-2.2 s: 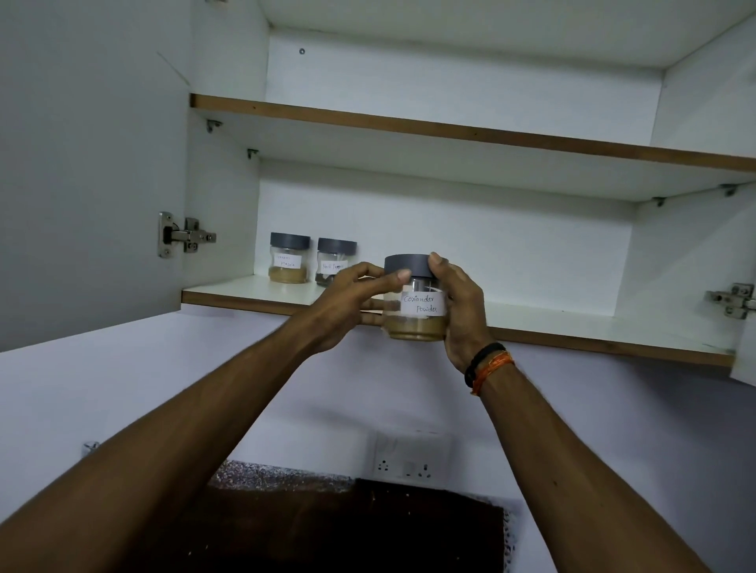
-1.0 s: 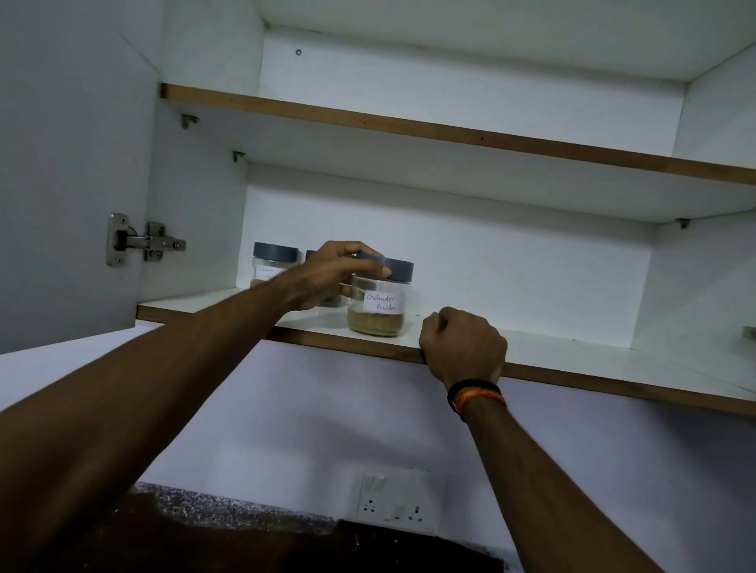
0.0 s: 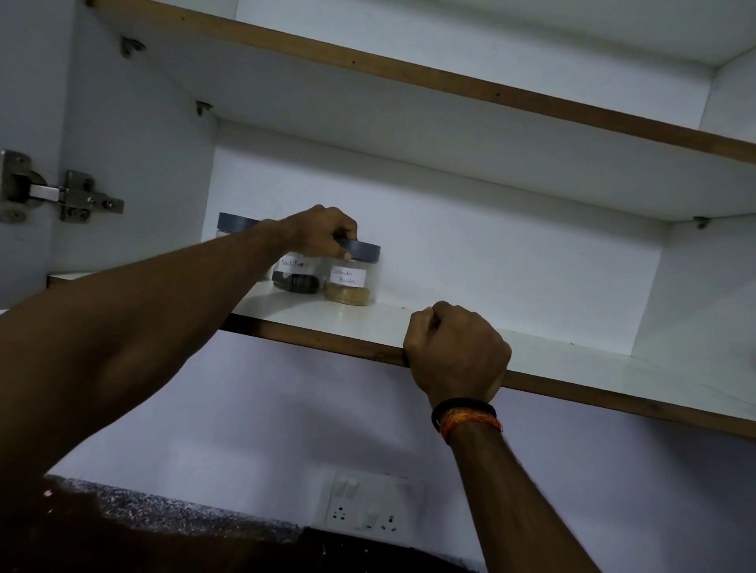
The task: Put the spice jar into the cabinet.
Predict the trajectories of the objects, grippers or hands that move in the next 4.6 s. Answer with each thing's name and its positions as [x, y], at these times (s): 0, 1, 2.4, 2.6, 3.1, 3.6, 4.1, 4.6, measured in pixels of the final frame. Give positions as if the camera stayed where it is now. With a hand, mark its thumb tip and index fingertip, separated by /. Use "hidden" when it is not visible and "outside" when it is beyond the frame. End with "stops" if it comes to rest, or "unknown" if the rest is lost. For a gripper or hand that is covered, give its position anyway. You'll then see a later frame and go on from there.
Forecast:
left hand: [346, 256]/[344, 248] [361, 283]/[364, 247] outside outside outside outside outside outside
right hand: [434, 311]/[434, 338] [430, 318]/[434, 346] outside outside unknown

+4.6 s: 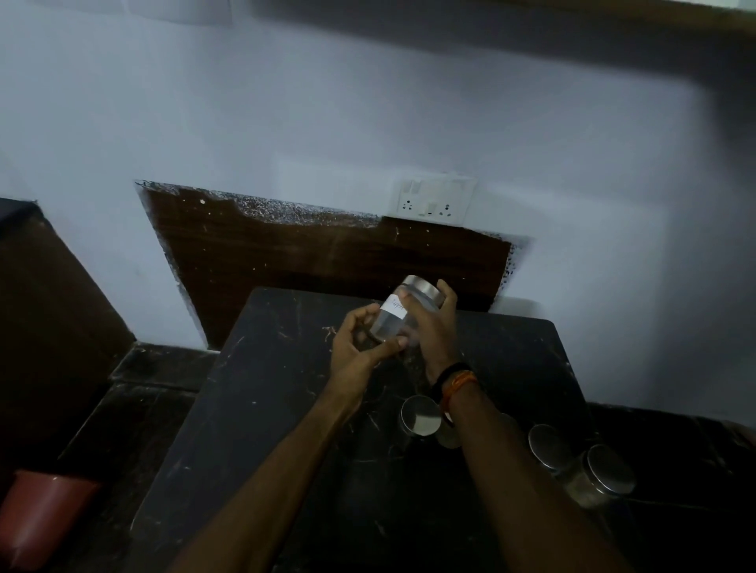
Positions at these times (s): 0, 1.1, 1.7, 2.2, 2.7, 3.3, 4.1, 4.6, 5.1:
steel-lidded black pepper jar: [403, 312] [469, 137] [517, 7] outside outside outside outside outside outside
left hand: [402, 342]/[381, 309] [465, 167]/[438, 109] [508, 0]/outside outside outside outside outside outside outside
right hand: [401, 294]/[437, 280] [486, 95]/[481, 90] outside outside outside outside outside stops

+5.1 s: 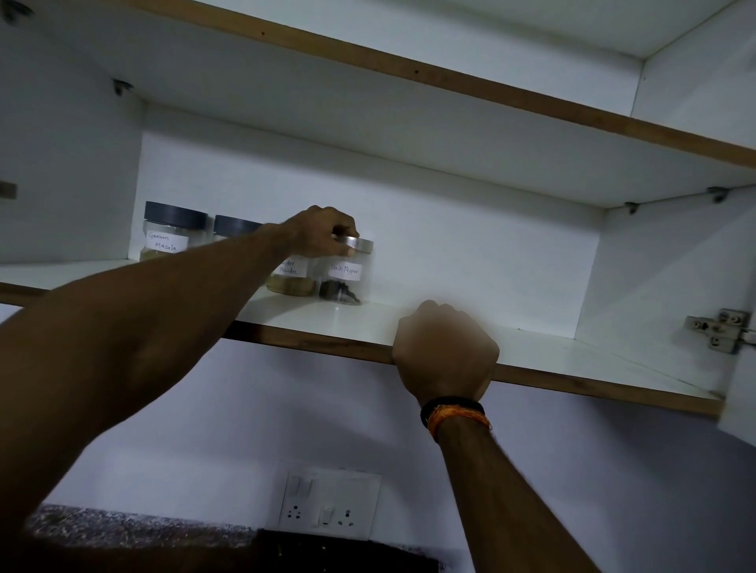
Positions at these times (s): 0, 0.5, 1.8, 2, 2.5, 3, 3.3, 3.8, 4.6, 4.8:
left hand: [350, 249]/[349, 243] [349, 243]/[352, 223] outside outside outside outside outside outside outside outside
right hand: [421, 313]/[422, 338] [419, 315]/[418, 337] outside outside outside outside outside outside outside outside

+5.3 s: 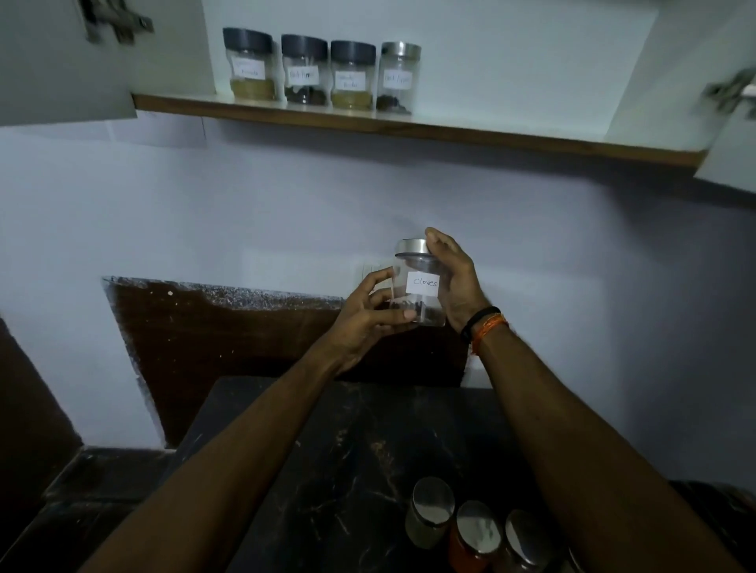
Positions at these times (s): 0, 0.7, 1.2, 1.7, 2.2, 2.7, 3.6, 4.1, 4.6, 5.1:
steel-lidded cloves jar: [419, 282] [437, 211] [450, 172] [442, 69] [434, 79] [428, 89] [432, 92] stops
left hand: [413, 317]/[403, 275] [433, 169]/[431, 176] [462, 136]/[453, 119] [449, 21]/[449, 4] [441, 40]/[445, 22] [435, 59]/[440, 44] [439, 64]/[442, 54] [443, 65]/[444, 55] [444, 66]/[447, 37] [460, 102]/[458, 69]
right hand: [427, 241]/[423, 237] [449, 153]/[451, 147] [492, 92]/[475, 90] [500, 90]/[488, 107] [486, 105]/[483, 115] [485, 101]/[486, 118] [489, 100]/[487, 122] [488, 98]/[486, 121] [488, 101]/[487, 123] [475, 112]/[480, 127]

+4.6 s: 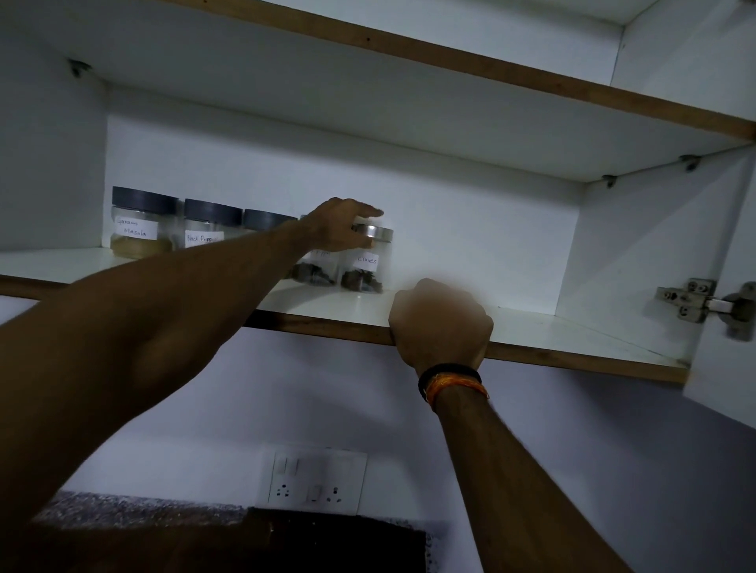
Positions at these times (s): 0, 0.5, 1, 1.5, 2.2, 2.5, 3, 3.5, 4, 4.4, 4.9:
left hand: [372, 240]/[376, 213] [382, 285]/[382, 248] [400, 460]/[404, 395] outside outside outside outside outside outside outside outside
right hand: [415, 288]/[417, 311] [400, 299]/[410, 313] [410, 435]/[410, 384] outside outside outside outside outside outside outside outside

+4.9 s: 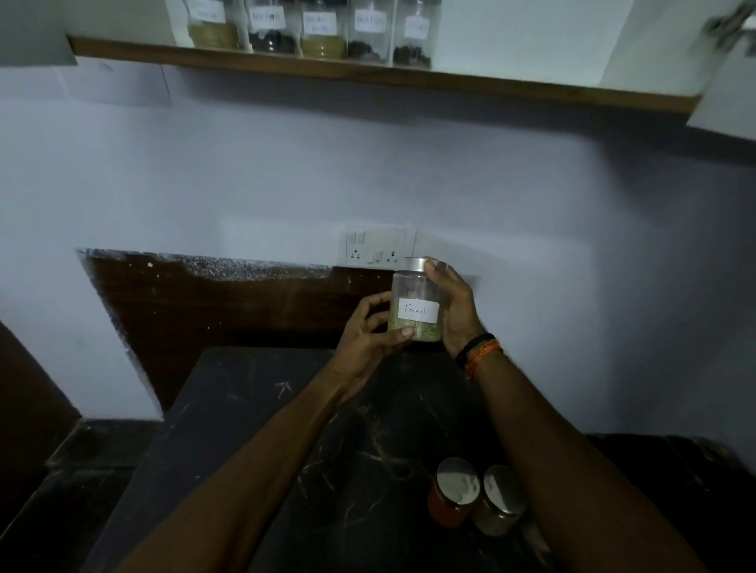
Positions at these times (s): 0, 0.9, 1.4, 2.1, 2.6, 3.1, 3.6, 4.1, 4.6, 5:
steel-lidded fennel jar: [417, 300] [486, 117] [534, 73] outside [497, 10] [482, 23] [474, 28] [470, 31] [475, 24] [475, 24]
left hand: [410, 334]/[397, 299] [471, 171]/[454, 123] [521, 43]/[500, 54] outside outside [485, 8]/outside [480, 15]/outside [474, 19]/[467, 3] [482, 12]/outside [491, 51]/[493, 9]
right hand: [423, 270]/[418, 268] [495, 72]/[484, 79] [542, 21]/[533, 15] outside [530, 50]/[525, 60] [533, 48]/[527, 74] [535, 46]/[528, 74] [535, 48]/[530, 75] [533, 51]/[530, 80] [525, 67]/[520, 95]

